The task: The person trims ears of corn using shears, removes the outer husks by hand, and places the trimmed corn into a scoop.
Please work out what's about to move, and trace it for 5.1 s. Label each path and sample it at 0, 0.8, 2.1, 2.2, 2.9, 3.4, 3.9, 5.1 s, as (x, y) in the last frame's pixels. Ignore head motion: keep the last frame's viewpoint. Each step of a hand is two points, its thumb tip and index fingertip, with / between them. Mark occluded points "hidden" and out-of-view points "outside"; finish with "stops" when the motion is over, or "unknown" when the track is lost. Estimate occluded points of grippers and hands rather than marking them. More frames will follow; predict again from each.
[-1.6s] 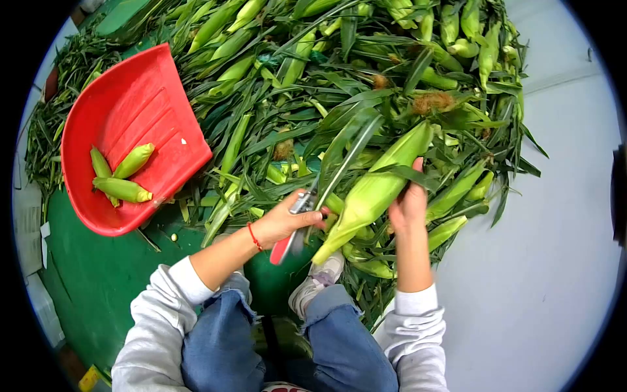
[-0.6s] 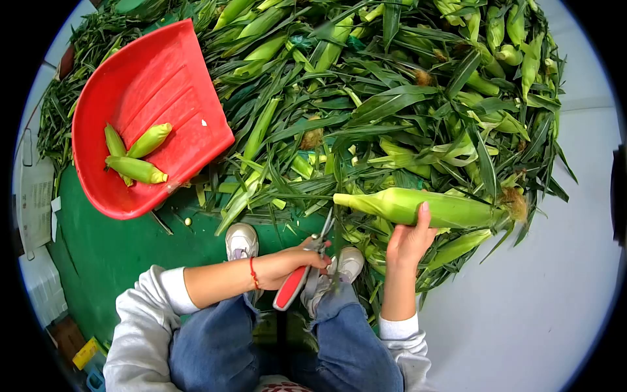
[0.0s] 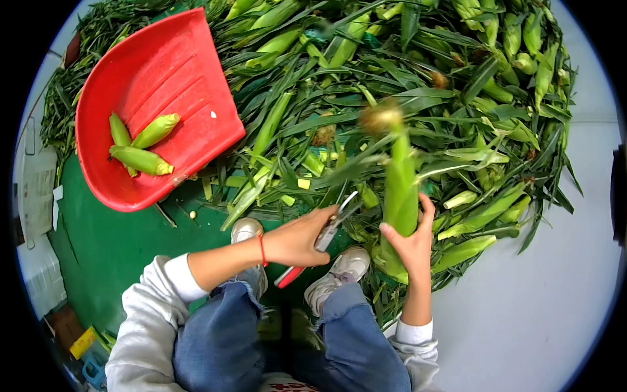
red-handled pruning shears: (323, 235) (325, 230) (284, 222) (269, 225) (167, 141) (316, 258) (294, 220) (299, 215)
ear of corn in green husk: (400, 201) (381, 214) (343, 208) (307, 197) (152, 114) (150, 102) stops
ear of corn in green husk: hidden hidden hidden hidden (408, 188) (406, 214) (393, 221) (350, 223)
left hand: (325, 252)/(332, 208) (329, 252)/(343, 200) (294, 236)/(305, 212) (277, 234)/(288, 212) (147, 118)/(160, 116) (330, 257)/(337, 240) (310, 204)/(316, 208) (294, 230)/(318, 193)
right hand: (385, 226)/(414, 197) (397, 222)/(374, 204) (343, 213)/(352, 194) (308, 223)/(319, 194) (394, 211)/(411, 196) (406, 213)/(418, 203) (405, 217)/(397, 202) (356, 254)/(367, 222)

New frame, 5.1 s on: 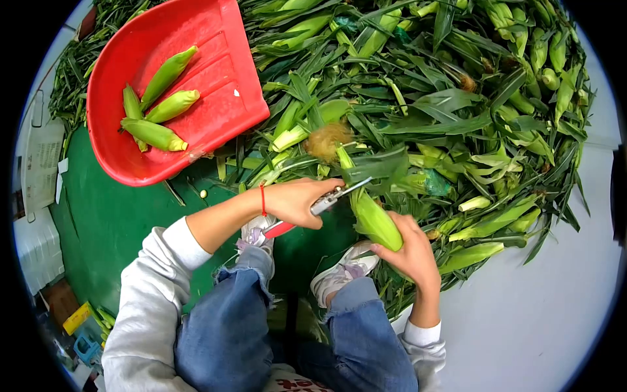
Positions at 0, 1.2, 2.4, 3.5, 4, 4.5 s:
red-handled pruning shears: (321, 203) (323, 176) (339, 176) (202, 179) (267, 157) (343, 205)
ear of corn in green husk: (372, 216) (386, 204) (367, 199) (216, 126) (152, 97) (152, 97)
ear of corn in green husk: hidden hidden hidden (407, 264) (447, 206) (416, 173)
left hand: (315, 218)/(343, 182) (324, 197)/(342, 145) (353, 192)/(357, 163) (204, 150)/(223, 138) (290, 166)/(288, 141) (343, 227)/(357, 196)
right hand: (376, 248)/(389, 217) (386, 221)/(395, 200) (358, 207)/(378, 208) (417, 233)/(414, 226) (431, 221)/(440, 209) (441, 222)/(448, 214)

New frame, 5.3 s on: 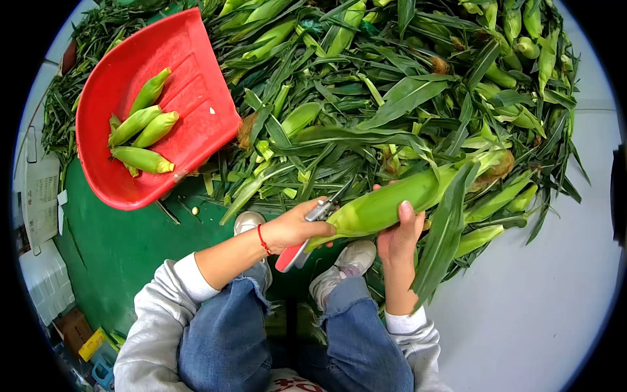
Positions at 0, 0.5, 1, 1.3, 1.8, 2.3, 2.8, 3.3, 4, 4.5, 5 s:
red-handled pruning shears: (313, 218) (314, 208) (292, 176) (290, 181) (319, 233) (334, 213) (300, 196) (276, 200) (251, 225) (143, 151) (320, 226)
ear of corn in green husk: (397, 201) (377, 180) (350, 139) (411, 178) (416, 195) (372, 189) (356, 206) (369, 218) (277, 186) (133, 127) (141, 148)
ear of corn in green husk: (477, 239) (477, 239) (477, 239) (477, 239) (477, 239) (477, 239) (477, 239) (477, 239) (477, 239) (476, 231) (373, 191)
left hand: (334, 230)/(336, 214) (328, 234)/(317, 200) (312, 205)/(312, 162) (306, 199)/(306, 167) (333, 230)/(340, 207) (339, 227)/(351, 175) (299, 218)/(319, 174) (278, 215)/(294, 189) (259, 202)/(273, 187) (123, 138)/(127, 134) (327, 249)/(326, 217)
right hand: (405, 199)/(404, 181) (352, 212)/(384, 180) (370, 205)/(393, 190) (395, 176)/(411, 167) (393, 193)/(412, 177) (369, 206)/(383, 178) (360, 230)/(369, 196) (373, 243)/(378, 205) (352, 218)/(346, 196) (454, 239)/(468, 242) (404, 209)/(411, 193)

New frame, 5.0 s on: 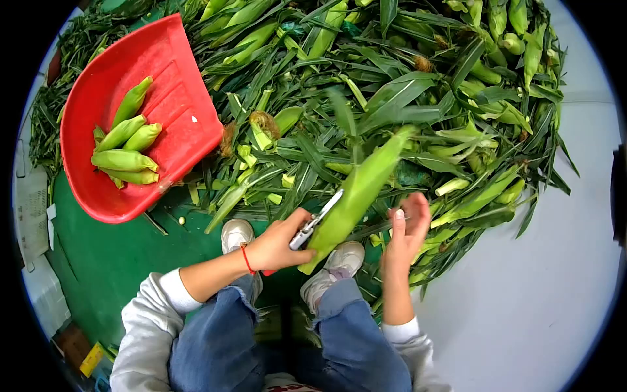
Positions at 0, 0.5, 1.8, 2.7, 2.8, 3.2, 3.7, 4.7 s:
red-handled pruning shears: (306, 232) (266, 207) (306, 215) (271, 207) (275, 222) (138, 157) (252, 224) (283, 203)
ear of corn in green husk: (358, 196) (397, 208) (355, 210) (338, 227) (314, 207) (136, 115) (131, 117) (131, 117)
ear of corn in green husk: (480, 196) (480, 196) (480, 196) (480, 196) (480, 196) (480, 196) (421, 211) (365, 224)
left hand: (315, 255)/(312, 223) (280, 220)/(281, 200) (299, 235)/(319, 187) (289, 199)/(291, 185) (290, 226)/(293, 199) (124, 135)/(138, 133) (258, 247)/(271, 192) (306, 217)/(305, 189)
right hand: (390, 211)/(396, 195) (420, 212)/(404, 189) (356, 243)/(375, 206) (354, 212)/(330, 220) (330, 228)/(322, 212) (477, 202)/(483, 203) (447, 219)/(440, 207) (393, 218)/(373, 187)

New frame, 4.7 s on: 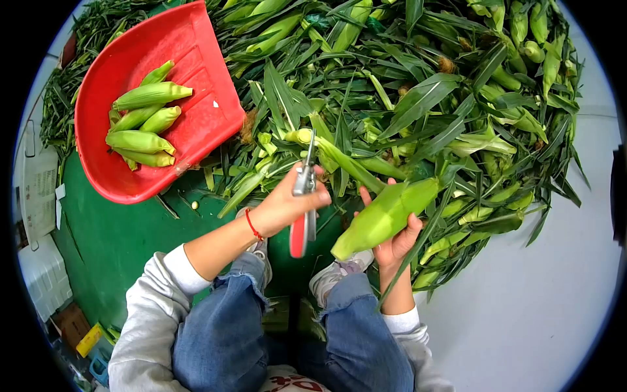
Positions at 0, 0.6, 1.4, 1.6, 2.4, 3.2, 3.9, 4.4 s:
red-handled pruning shears: (304, 191) (322, 218) (334, 212) (328, 190) (306, 205) (309, 178) stops
ear of corn in green husk: (385, 218) (410, 216) (374, 201) (376, 190) (357, 203) (348, 212) (358, 195) (365, 196)
left hand: (326, 207)/(327, 179) (336, 241)/(342, 212) (338, 233)/(342, 178) (326, 208)/(336, 163) (301, 218)/(312, 189) (324, 198)/(333, 169) (318, 193)/(328, 159) (317, 209)/(332, 165)
right hand: (413, 213)/(393, 182) (431, 207)/(402, 187) (376, 204)/(384, 187) (368, 208)/(389, 188) (367, 234)/(378, 200) (343, 238)/(365, 201) (395, 184)/(377, 194) (405, 187)/(388, 181)

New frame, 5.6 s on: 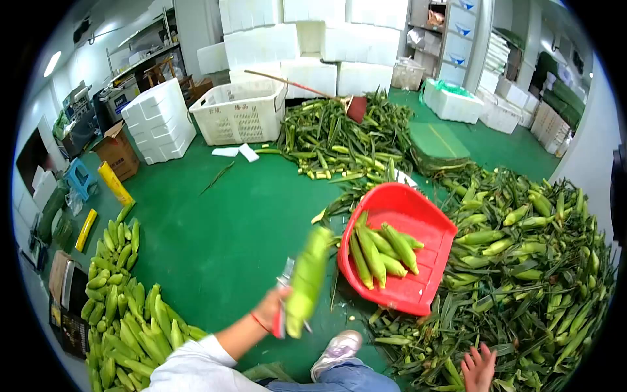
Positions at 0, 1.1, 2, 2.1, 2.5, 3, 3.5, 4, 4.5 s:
red-handled pruning shears: (284, 294) (384, 208) (442, 192) (448, 190) (468, 184) (509, 222) (523, 314) (518, 378) (512, 380)
white plastic crate: (240, 113) (240, 113) (254, 99) (254, 101) (256, 109) (256, 152) (248, 174) stops
white paper strip: (249, 153) (249, 153) (249, 153) (249, 153) (249, 153) (249, 153) (249, 153) (249, 153) (274, 250)
left hand: (282, 261)/(300, 256) (367, 220)/(357, 204) (267, 99)/(262, 98) unknown
right hand: (502, 357)/(489, 353) (387, 232)/(391, 235) (472, 189)/(466, 192) unknown

